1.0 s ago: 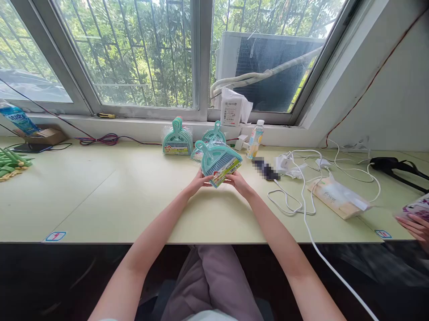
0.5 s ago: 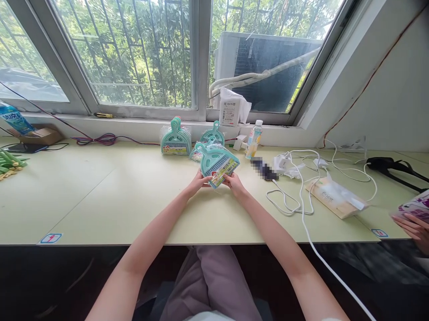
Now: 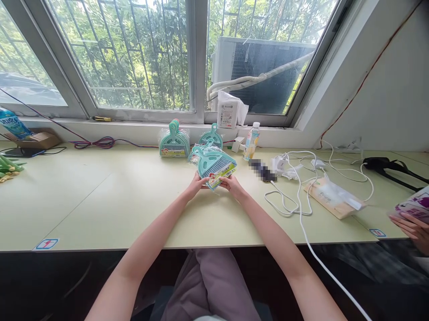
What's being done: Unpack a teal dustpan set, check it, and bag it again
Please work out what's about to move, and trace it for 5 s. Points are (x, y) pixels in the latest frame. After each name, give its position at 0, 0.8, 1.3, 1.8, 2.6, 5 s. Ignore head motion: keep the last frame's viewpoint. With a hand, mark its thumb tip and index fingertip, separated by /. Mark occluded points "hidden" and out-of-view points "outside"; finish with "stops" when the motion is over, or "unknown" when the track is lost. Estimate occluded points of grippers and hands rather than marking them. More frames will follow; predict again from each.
left hand: (210, 177)/(206, 169) (211, 177)/(207, 169) (211, 178)/(207, 170) (211, 177)/(206, 171) (194, 166)/(209, 165) (185, 164)/(201, 166)
right hand: (219, 177)/(218, 173) (219, 177)/(219, 173) (219, 177)/(219, 174) (218, 177)/(218, 173) (220, 175)/(222, 171) (212, 181)/(212, 176)

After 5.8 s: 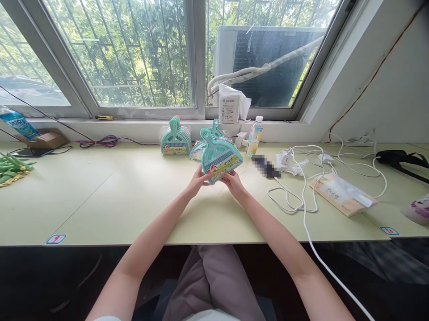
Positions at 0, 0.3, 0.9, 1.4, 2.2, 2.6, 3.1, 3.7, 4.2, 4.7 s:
teal dustpan set in clear bag: (221, 158) (221, 159) (218, 163) (209, 163) (211, 167) (214, 167) (218, 167) (219, 163) (216, 166) (217, 168)
left hand: (214, 175)/(211, 163) (213, 175)/(210, 163) (209, 175)/(208, 165) (201, 172)/(203, 167) (203, 175)/(206, 172) (209, 177)/(211, 173) (212, 177)/(205, 165) (207, 170)/(208, 168) (204, 173)/(204, 172) (204, 174)/(203, 175)
right hand: (221, 172)/(221, 167) (220, 173)/(221, 168) (225, 169)/(223, 170) (231, 173)/(228, 160) (227, 168)/(227, 170) (230, 167)/(230, 167) (230, 171)/(231, 166) (231, 171)/(234, 167) (229, 172)/(233, 168) (230, 174)/(232, 170)

